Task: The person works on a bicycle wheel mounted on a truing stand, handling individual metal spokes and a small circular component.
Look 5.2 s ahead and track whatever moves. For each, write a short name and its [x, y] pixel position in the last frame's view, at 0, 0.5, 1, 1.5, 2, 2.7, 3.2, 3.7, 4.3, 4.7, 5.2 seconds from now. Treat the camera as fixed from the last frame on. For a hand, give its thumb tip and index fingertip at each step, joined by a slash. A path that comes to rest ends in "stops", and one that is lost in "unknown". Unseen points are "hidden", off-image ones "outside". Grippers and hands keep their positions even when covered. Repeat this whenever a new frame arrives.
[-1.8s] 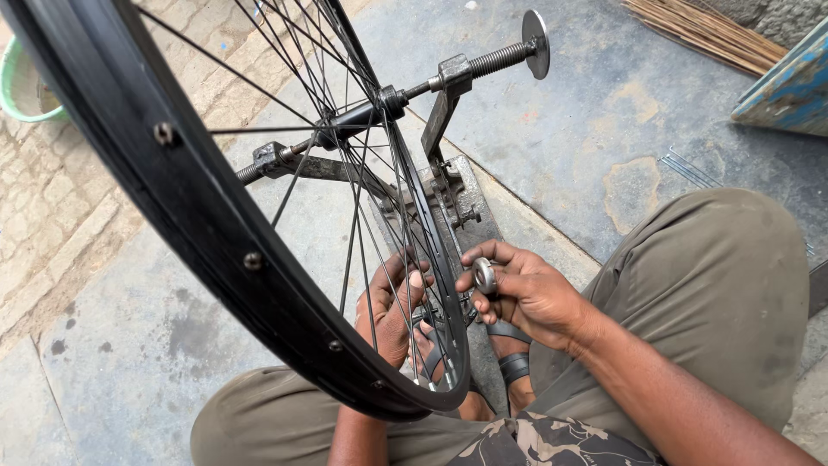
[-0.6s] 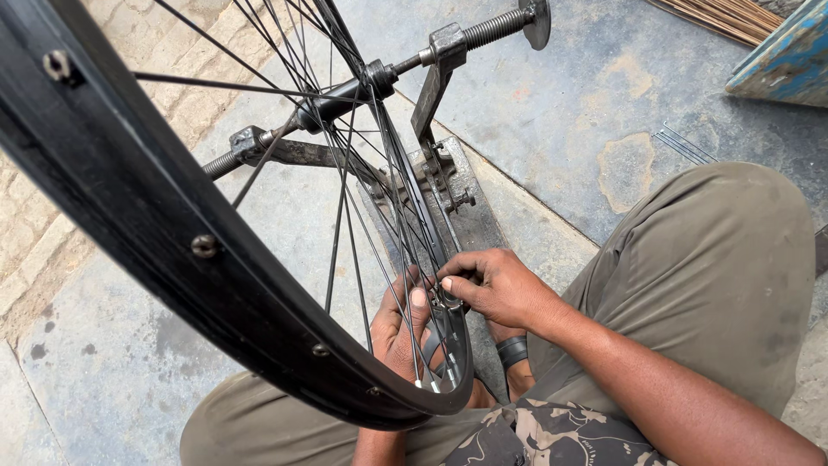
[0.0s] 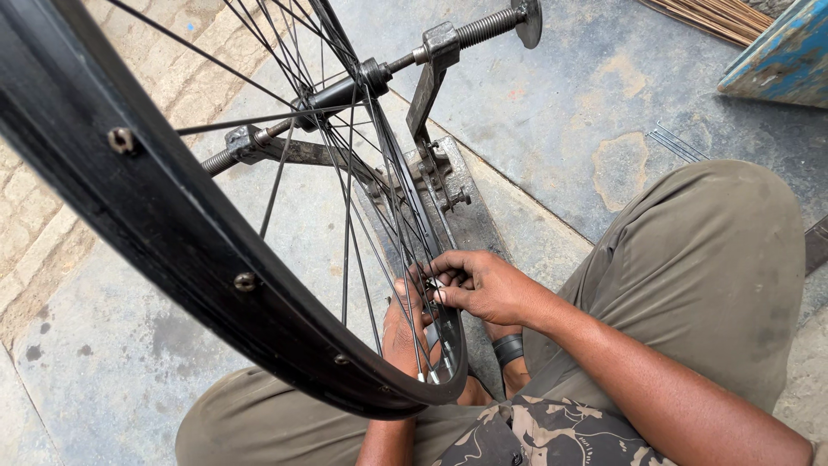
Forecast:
round metal spoke wrench: [435, 291] [434, 295] [432, 302] [425, 330] [436, 332] [441, 314] [425, 316] [436, 318] [442, 311] [394, 312] [429, 350]
left hand: [398, 287]/[418, 271] [420, 284]/[428, 282] [437, 303]/[422, 291] [417, 324]/[417, 306] [430, 330]/[435, 308] [445, 311]/[427, 311] [421, 322]/[422, 301] [446, 324]/[437, 305] [468, 308]/[428, 313] [391, 308]/[392, 286] [438, 341]/[437, 322]
right hand: [438, 296]/[428, 277] [442, 299]/[438, 283] [444, 293]/[452, 289] [458, 307]/[448, 299] [462, 305]/[448, 296] [465, 310]/[451, 296] [467, 312]/[454, 298] [468, 313]/[452, 300] [472, 319]/[453, 299] [471, 328]/[454, 297] [470, 327]/[454, 297]

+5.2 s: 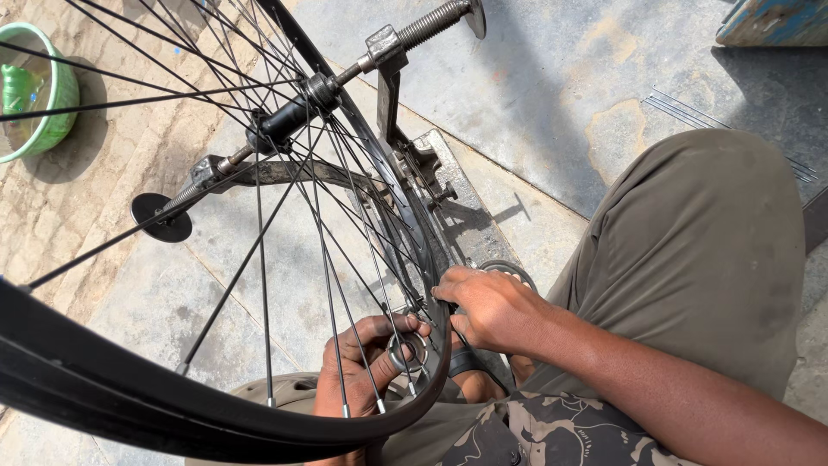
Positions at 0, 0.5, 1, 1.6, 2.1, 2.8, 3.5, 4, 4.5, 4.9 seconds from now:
round metal spoke wrench: [408, 351] [405, 359] [404, 352] [408, 364] [424, 326] [408, 355] [409, 365] [405, 369] [416, 356] [372, 396]
left hand: [415, 341]/[415, 322] [390, 370]/[411, 324] [378, 354]/[409, 320] [391, 368]/[413, 335] [441, 323]/[414, 333] [413, 344]/[413, 323] [382, 363]/[414, 327] [399, 363]/[407, 349] [408, 358]/[405, 348] [233, 403]/[282, 353]
right hand: [456, 322]/[440, 292] [450, 330]/[437, 297] [455, 325]/[439, 296] [456, 325]/[439, 297] [452, 335]/[441, 303] [458, 326]/[440, 297] [449, 335]/[440, 305] [458, 328]/[441, 309] [461, 328]/[439, 289] [494, 363]/[483, 322]

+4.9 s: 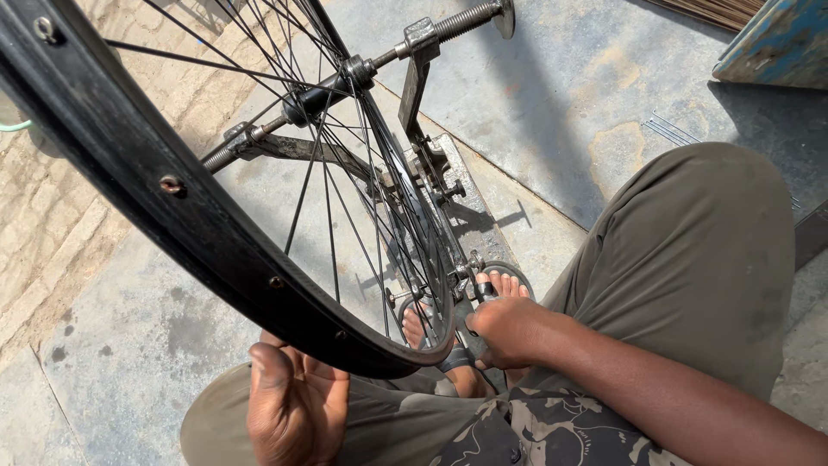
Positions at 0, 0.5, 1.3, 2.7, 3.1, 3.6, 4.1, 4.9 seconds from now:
black spoked bicycle wheel: [327, 92] [328, 94] [339, 91] [339, 91] [339, 91] [339, 91] [346, 94] [344, 98]
round metal spoke wrench: [390, 360] [311, 417] hidden hidden hidden hidden hidden hidden
left hand: [260, 353]/[304, 317] [371, 349]/[361, 339] [449, 360]/[435, 321] [425, 431]/[426, 412] [355, 389]/[351, 366] [341, 382]/[330, 356] [379, 379]/[358, 349] [439, 328]/[421, 297]
right hand: [491, 358]/[483, 318] [486, 363]/[484, 328] [485, 370]/[492, 338] [492, 371]/[493, 360] [489, 376]/[489, 359] [487, 373]/[490, 360] [493, 360]/[489, 334] [481, 360]/[471, 307]

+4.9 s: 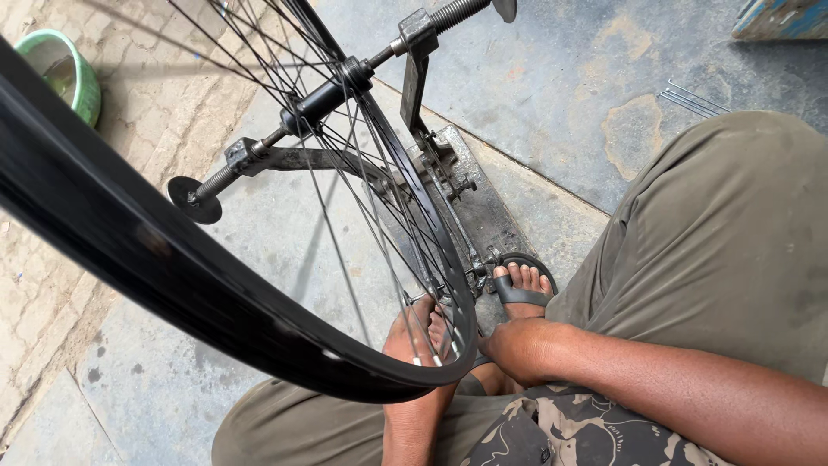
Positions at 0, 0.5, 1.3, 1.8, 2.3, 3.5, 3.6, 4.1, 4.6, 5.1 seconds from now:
round metal spoke wrench: hidden hidden hidden [503, 267] [470, 244] [494, 230] [495, 230] [456, 282] [453, 286] [447, 287]
left hand: [448, 330]/[427, 300] [447, 329]/[430, 305] [446, 332]/[448, 303] [401, 231]/[401, 211] [404, 231]/[399, 216] [377, 242]/[397, 242] [386, 242]/[401, 242] stops
right hand: [499, 355]/[484, 300] [485, 321]/[500, 260] [508, 327]/[502, 271] [500, 267]/[489, 251] [468, 247]/[461, 230] [493, 230]/[470, 226] [492, 229]/[469, 227] [451, 270]/[445, 270] [442, 263]/[443, 282] [440, 273]/[433, 284]

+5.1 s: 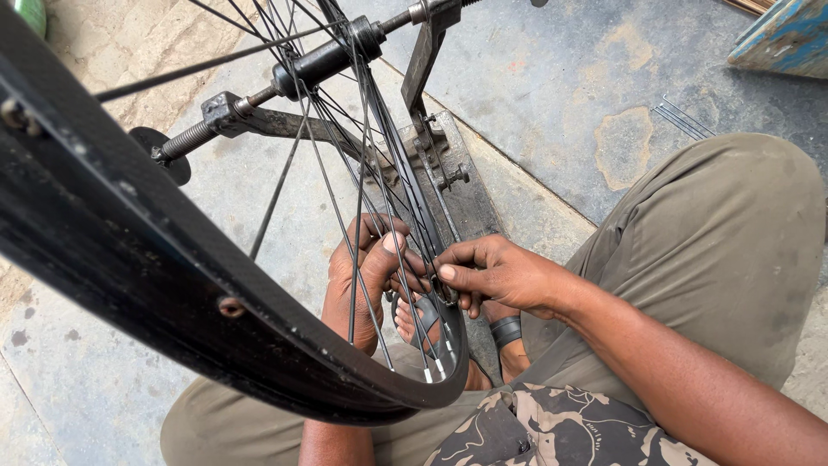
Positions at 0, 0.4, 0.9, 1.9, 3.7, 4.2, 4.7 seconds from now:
black spoked bicycle wheel: [326, 60] [326, 59] [325, 62] [327, 59] [333, 71] [339, 92] [318, 71]
left hand: [393, 233]/[404, 231] [389, 235]/[402, 233] [389, 235]/[401, 231] [364, 223]/[326, 175] [381, 207]/[345, 176] [373, 195]/[348, 171] [375, 205]/[345, 174]
right hand: [441, 272]/[429, 282] [446, 292]/[425, 284] [432, 305]/[440, 287] [445, 275]/[433, 261] unknown

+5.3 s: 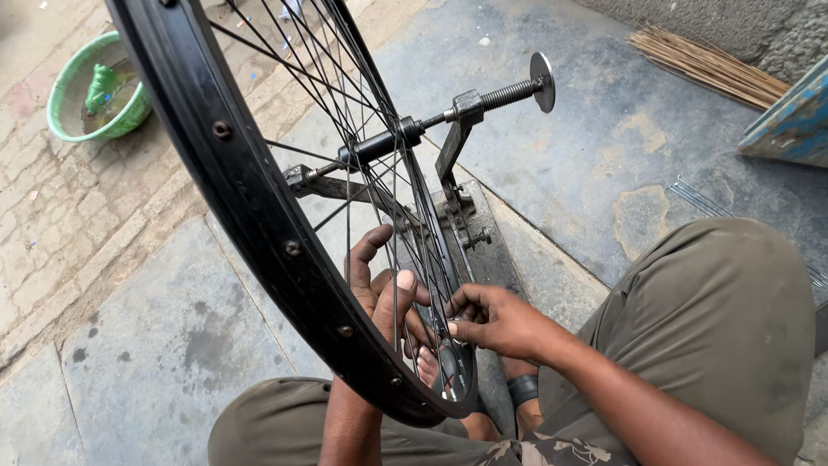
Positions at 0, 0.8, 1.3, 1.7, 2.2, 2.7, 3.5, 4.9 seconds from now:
round metal spoke wrench: [452, 324] [456, 326] [479, 284] [496, 267] [463, 330] [457, 358] stops
left hand: [406, 272]/[381, 233] [409, 280]/[382, 236] [416, 287]/[377, 242] [436, 285]/[419, 254] [435, 275]/[415, 244] [437, 274]/[415, 241] [434, 251]/[416, 219] [439, 249]/[414, 215]
right hand: [450, 331]/[451, 318] [460, 325]/[453, 309] [482, 281]/[478, 269] [500, 264]/[495, 252] [467, 326]/[458, 314] [463, 348]/[452, 341] [466, 350]/[452, 341] [447, 360]/[458, 349]

